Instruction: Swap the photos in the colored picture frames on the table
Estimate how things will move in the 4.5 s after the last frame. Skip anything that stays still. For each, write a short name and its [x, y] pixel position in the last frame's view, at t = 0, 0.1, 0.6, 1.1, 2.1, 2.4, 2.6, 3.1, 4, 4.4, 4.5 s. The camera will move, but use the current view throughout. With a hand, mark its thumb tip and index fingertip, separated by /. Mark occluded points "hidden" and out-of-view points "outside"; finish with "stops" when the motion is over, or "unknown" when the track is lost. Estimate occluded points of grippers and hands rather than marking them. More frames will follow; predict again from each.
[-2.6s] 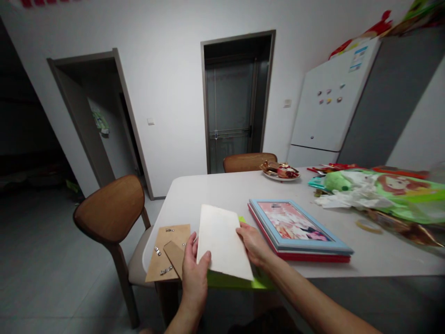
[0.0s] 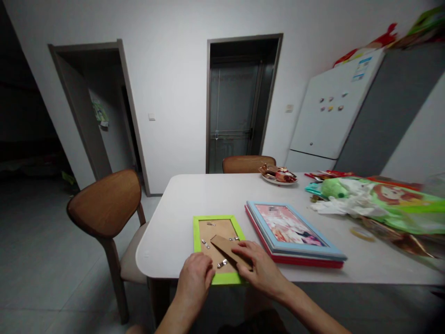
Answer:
lime green picture frame: [221, 247] [221, 247] [219, 246] [218, 246] [217, 245] [217, 245] [218, 246] [217, 249] [211, 240] stops
brown backing board with stand: [221, 245] [220, 244] [219, 244] [218, 244] [216, 243] [215, 233] [217, 233] [214, 250] [211, 239] hidden hidden
left hand: [210, 269]/[217, 267] [209, 269]/[216, 270] [213, 285]/[216, 270] [211, 283]/[212, 261] [210, 281]/[210, 257] [208, 283]/[212, 259] [208, 284]/[212, 260] [208, 290]/[211, 263] [218, 279]/[223, 261] [191, 248]/[177, 233] [192, 254]/[179, 237]
right hand: [240, 264]/[230, 251] [238, 264]/[228, 252] [235, 239]/[231, 239] [232, 234]/[229, 237] [224, 275]/[219, 273] [208, 247]/[205, 248] [202, 249]/[203, 249] [208, 226]/[208, 226] [239, 223]/[235, 220] [226, 238]/[228, 225] [231, 236]/[231, 223]

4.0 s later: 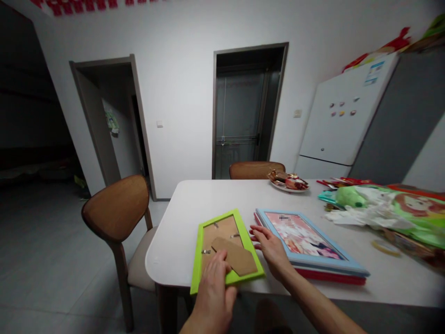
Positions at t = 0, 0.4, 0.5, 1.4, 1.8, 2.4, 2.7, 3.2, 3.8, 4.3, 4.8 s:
lime green picture frame: [225, 249] [221, 245] [224, 245] [220, 251] [228, 249] [321, 226] [315, 232] [253, 211] [228, 202] stops
photo of woman in yellow dress: hidden [225, 241] [226, 243] [221, 250] [230, 247] [323, 224] [317, 231] [253, 211] [227, 202] stops
light blue picture frame: [306, 238] [306, 238] [306, 238] [306, 238] [306, 238] [306, 238] [306, 238] [249, 232] [223, 207] stops
red picture frame: [320, 276] [320, 276] [320, 276] [320, 276] [320, 276] [320, 276] [320, 276] [251, 241] [230, 231] stops
left hand: [230, 289]/[235, 271] [203, 255]/[188, 240] [203, 262]/[189, 244] [202, 287]/[193, 256] [207, 281]/[199, 255] [302, 255]/[283, 229] [299, 264]/[286, 236] [228, 239]/[223, 215] [205, 219]/[195, 205] [243, 207]/[217, 182] [206, 195]/[224, 221]
right hand: [250, 232]/[245, 228] [236, 246]/[238, 233] [242, 245]/[241, 231] [244, 258]/[241, 243] [252, 259]/[243, 239] [349, 239]/[336, 218] [345, 245]/[334, 234] [264, 220]/[261, 218] [243, 207]/[245, 195] [236, 211]/[237, 183] [238, 195]/[236, 219]

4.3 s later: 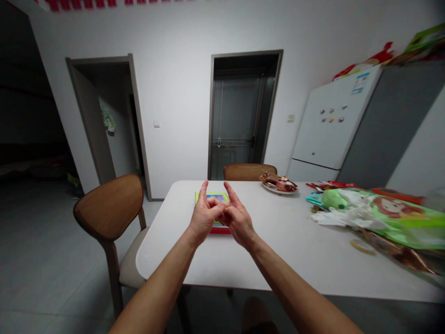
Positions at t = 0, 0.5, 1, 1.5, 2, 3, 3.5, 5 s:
lime green picture frame: [213, 198] [213, 198] [214, 208] [234, 235] [226, 267] [222, 257] stops
brown backing board with stand: hidden hidden hidden hidden [226, 264] [221, 256] [217, 257] [216, 253]
left hand: [228, 205]/[207, 182] [196, 194]/[212, 219] [204, 221]/[208, 230] [230, 264]/[227, 241] [251, 310]/[254, 293] [217, 307]/[211, 286] [214, 305]/[210, 287] [212, 301]/[211, 276]
right hand: [223, 209]/[226, 183] [226, 194]/[224, 218] [221, 228]/[217, 221] [252, 223]/[245, 215] [244, 258]/[236, 244] [238, 245]/[234, 244] [215, 233]/[214, 235] [224, 281]/[219, 278]

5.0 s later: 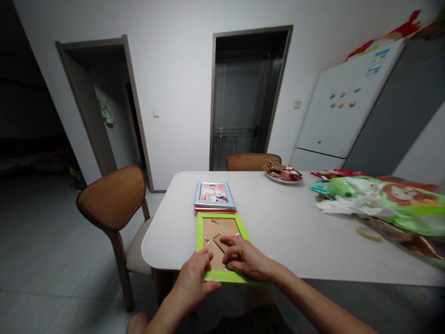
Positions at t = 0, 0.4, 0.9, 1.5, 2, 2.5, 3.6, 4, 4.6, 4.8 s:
photo of woman in yellow dress: hidden hidden hidden [226, 244] [230, 244] [221, 230] [198, 244] [198, 241] [195, 226] [212, 231]
brown backing board with stand: [222, 242] [223, 241] [221, 239] [175, 240] [177, 241] [168, 241] stops
left hand: [216, 287]/[215, 263] [215, 286]/[215, 258] [212, 265]/[209, 244] [164, 241]/[162, 236] [181, 248]/[180, 234] [235, 255]/[240, 238] [175, 261]/[177, 251] [195, 276]/[204, 254] [186, 233]/[188, 226] [202, 237]/[201, 228]
right hand: [229, 267]/[223, 265] [225, 256]/[220, 244] [230, 248]/[223, 235] [245, 240]/[244, 228] [250, 235]/[247, 219] [239, 227]/[244, 211] [251, 239]/[250, 229] [217, 240]/[214, 226] [207, 231]/[205, 225] [227, 232]/[221, 222]

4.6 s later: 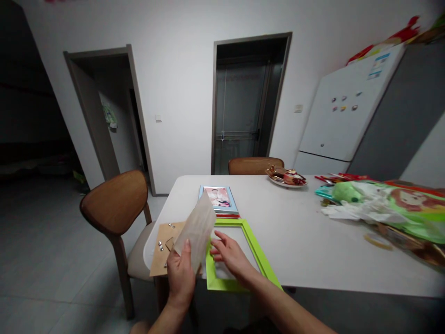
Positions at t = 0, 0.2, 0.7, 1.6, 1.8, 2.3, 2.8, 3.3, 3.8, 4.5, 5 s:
photo of woman in yellow dress: [197, 232] [215, 237] [231, 245] [235, 250] [235, 250] [235, 250] hidden hidden hidden hidden hidden
brown backing board with stand: [168, 246] [168, 246] [168, 246] [175, 247] [173, 245] [216, 248] [235, 250] [234, 251] [234, 252] [228, 250] [227, 253]
left hand: [189, 239]/[191, 232] [205, 243]/[204, 234] [218, 279]/[216, 257] [165, 277]/[165, 254] [162, 273]/[164, 255] [217, 281]/[217, 261] [230, 288]/[228, 273] [229, 298]/[225, 274] [229, 295]/[223, 263] stops
right hand: [210, 237]/[208, 231] [230, 238]/[225, 227] [244, 239]/[234, 230] [200, 254]/[198, 244] [177, 272]/[178, 257] [246, 268]/[235, 257] [250, 271]/[240, 259] [249, 239]/[244, 242] [251, 246]/[248, 250] [223, 224]/[224, 226] [221, 224]/[222, 228]

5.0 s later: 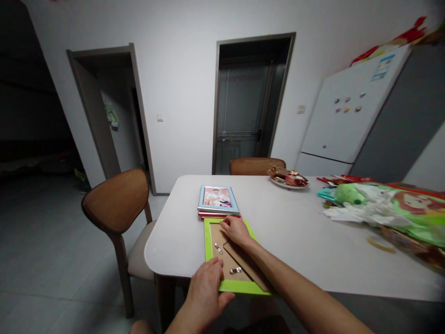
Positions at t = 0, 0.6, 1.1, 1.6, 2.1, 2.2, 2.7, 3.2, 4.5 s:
lime green picture frame: [233, 252] [234, 252] [233, 251] [234, 251] [238, 231] [235, 237] [292, 241] [286, 235] [292, 237]
photo of woman in yellow dress: hidden hidden hidden hidden hidden [237, 235] [291, 239] [285, 234] [290, 235]
light blue picture frame: [218, 199] [218, 199] [218, 199] [218, 199] [218, 199] [218, 199] [218, 199] [218, 199] [233, 243]
left hand: [229, 297]/[224, 264] [229, 295]/[225, 262] [227, 293]/[225, 262] [235, 300]/[238, 272] [253, 273]/[241, 257] [241, 256]/[221, 234] [292, 283]/[271, 236] [268, 258]/[262, 234] [227, 283]/[238, 256]
right hand: [223, 224]/[223, 227] [215, 248]/[218, 257] [237, 275]/[231, 281] [257, 249]/[249, 241] [243, 247]/[236, 238] [252, 244]/[252, 231] [309, 235]/[307, 227] [302, 225]/[300, 218] [252, 226]/[241, 217]

